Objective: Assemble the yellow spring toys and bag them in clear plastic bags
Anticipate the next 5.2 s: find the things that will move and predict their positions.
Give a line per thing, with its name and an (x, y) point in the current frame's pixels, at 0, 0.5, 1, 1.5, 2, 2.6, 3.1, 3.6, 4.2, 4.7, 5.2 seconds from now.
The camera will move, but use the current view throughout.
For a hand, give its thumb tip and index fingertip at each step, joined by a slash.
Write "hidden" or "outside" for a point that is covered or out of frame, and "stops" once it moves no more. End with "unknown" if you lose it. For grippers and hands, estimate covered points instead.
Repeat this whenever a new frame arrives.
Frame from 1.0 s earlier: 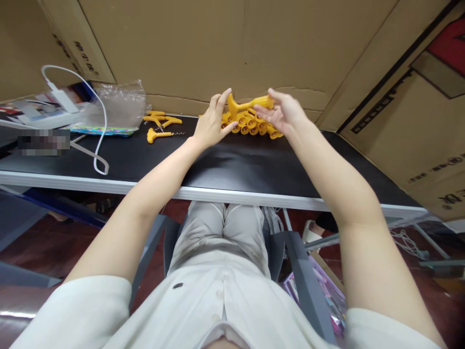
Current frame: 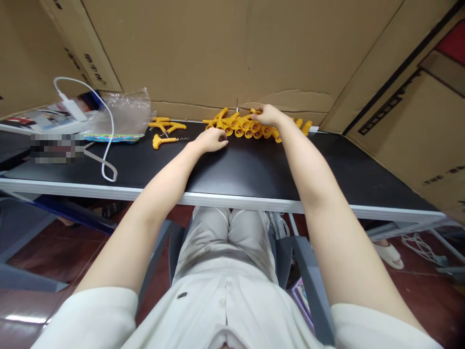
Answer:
yellow T-handle with metal spiral: (165, 141) (165, 141) (165, 141) (161, 141) (171, 138) (201, 129) (205, 131) (203, 112) (213, 115) (220, 121) (225, 121)
yellow plastic corkscrew sleeve: hidden hidden (297, 125) (298, 125) (300, 130) (303, 129) (303, 130) (302, 121) (260, 114) (253, 120) (246, 121)
left hand: (225, 142)/(225, 142) (226, 142)/(226, 143) (226, 143)/(226, 143) (188, 142)/(185, 132) (193, 135)/(190, 126) (202, 125)/(199, 118) (206, 136)/(203, 132) (207, 119)/(204, 110) (212, 122)/(210, 114) (219, 126)/(218, 118) (231, 125)/(228, 116)
right hand: (249, 118)/(250, 112) (302, 131)/(304, 115) (294, 135)/(297, 122) (296, 134)/(303, 125) (292, 136)/(299, 134) (291, 139)/(298, 130) (289, 138)/(294, 132) (295, 124)/(300, 119) (256, 120)/(254, 108) (248, 126)/(248, 116) (244, 128)/(241, 118)

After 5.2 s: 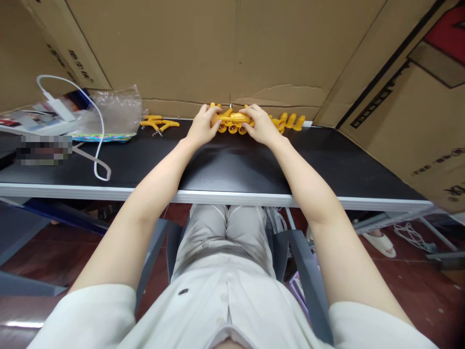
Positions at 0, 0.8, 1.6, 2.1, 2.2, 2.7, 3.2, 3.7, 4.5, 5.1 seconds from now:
yellow plastic corkscrew sleeve: (239, 117) (249, 115) (238, 119) (236, 121) (235, 121) (234, 123) (236, 120) (238, 118) stops
left hand: (224, 121)/(221, 112) (215, 117)/(210, 112) (217, 124)/(216, 117) (212, 128)/(213, 123) (211, 128)/(213, 122) (210, 128)/(212, 123) (216, 124)/(214, 117) (216, 124)/(215, 117) stops
right hand: (238, 124)/(234, 114) (247, 120)/(244, 112) (236, 126)/(233, 116) (234, 128)/(234, 113) (233, 128)/(235, 114) (231, 124)/(239, 122) (239, 102)/(241, 124) (239, 100)/(242, 125) (238, 103)/(243, 125) (237, 115)/(240, 114)

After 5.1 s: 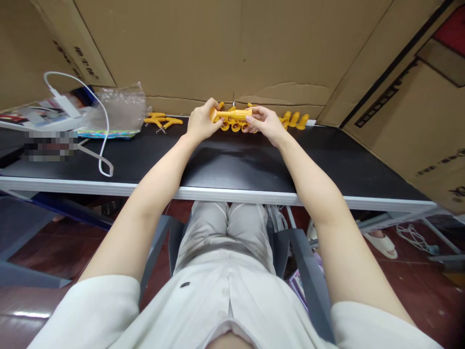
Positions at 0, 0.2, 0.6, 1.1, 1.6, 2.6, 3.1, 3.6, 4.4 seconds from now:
yellow T-handle with metal spiral: (217, 114) (217, 114) (218, 114) (217, 113) (218, 113) (230, 111) (274, 101) (263, 104) (249, 106)
yellow plastic corkscrew sleeve: (241, 114) (241, 114) (242, 115) (240, 112) (241, 113) (253, 108) (296, 88) (281, 97) (264, 108)
left hand: (220, 121)/(219, 112) (221, 121)/(220, 110) (224, 121)/(223, 107) (224, 120)/(221, 108) (227, 121)/(223, 106) (222, 128)/(230, 104) (221, 140)/(223, 134) stops
right hand: (240, 113)/(244, 112) (244, 104)/(245, 116) (246, 93)/(242, 114) (239, 101)/(244, 114) (243, 93)/(241, 114) (257, 93)/(256, 104) (294, 81)/(303, 79) unknown

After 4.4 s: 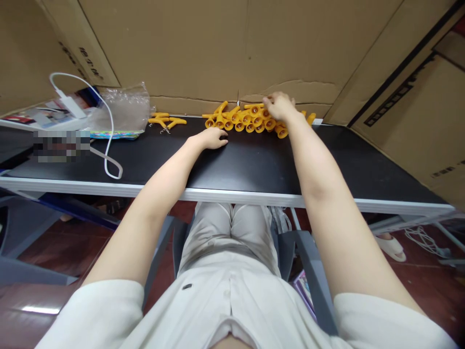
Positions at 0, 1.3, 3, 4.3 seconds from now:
yellow plastic corkscrew sleeve: hidden (297, 117) (307, 122) (248, 123)
right hand: (265, 100)/(266, 101) (294, 119)/(296, 116) (290, 130)/(302, 125) (239, 131)/(241, 120)

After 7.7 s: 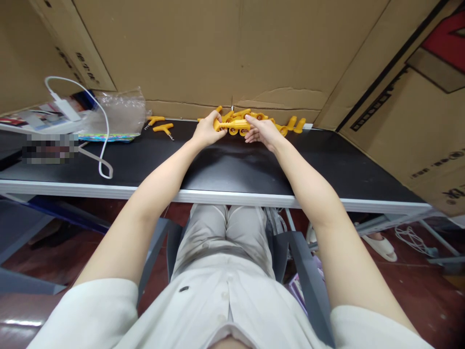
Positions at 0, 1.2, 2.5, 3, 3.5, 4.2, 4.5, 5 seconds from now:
yellow T-handle with metal spiral: (219, 125) (268, 90) (247, 109) stops
yellow plastic corkscrew sleeve: (240, 124) (285, 96) (255, 108) stops
yellow T-handle with metal spiral: (164, 128) (161, 128) (178, 129) (186, 134) (186, 136) (205, 117) (217, 120) (219, 122)
yellow plastic corkscrew sleeve: (300, 125) (300, 125) (299, 124) (301, 127) (297, 132) (297, 119) (262, 119) (250, 122)
left hand: (224, 132)/(222, 122) (197, 129)/(185, 110) (199, 132)/(196, 125) (196, 132)/(195, 122) (196, 143)/(198, 134) (210, 124)/(208, 115) (213, 129)/(214, 117) (215, 128)/(217, 116)
right hand: (238, 110)/(245, 126) (277, 84)/(276, 95) (297, 126)/(299, 119) (303, 128)/(307, 119) (294, 130)/(298, 125) (295, 128)/(298, 117) (259, 122)/(260, 116) (253, 127)/(248, 119)

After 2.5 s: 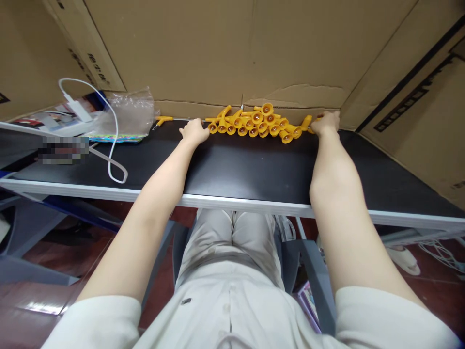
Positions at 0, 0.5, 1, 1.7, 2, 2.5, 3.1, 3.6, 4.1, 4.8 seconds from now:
yellow T-handle with metal spiral: (186, 131) (194, 136) (194, 137) (214, 118) (226, 121) stops
yellow plastic corkscrew sleeve: (315, 125) (317, 128) (312, 134) (313, 120) (274, 120) (262, 124) (250, 125) (252, 125) (253, 123) (252, 121)
left hand: (207, 134)/(204, 126) (204, 134)/(203, 123) (204, 144)/(206, 135) (218, 125)/(217, 115) (221, 130)/(223, 118) (224, 129)/(226, 117) (227, 130)/(229, 121) (227, 132)/(228, 120) (232, 131)/(231, 119) (231, 129)/(228, 119)
right hand: (312, 127)/(314, 120) (319, 129)/(324, 120) (308, 131)/(313, 126) (310, 129)/(314, 118) (271, 123)/(272, 117) (264, 128)/(259, 120) (256, 129)/(249, 119) (246, 132)/(250, 118) (256, 103)/(252, 125) (251, 119)/(253, 116)

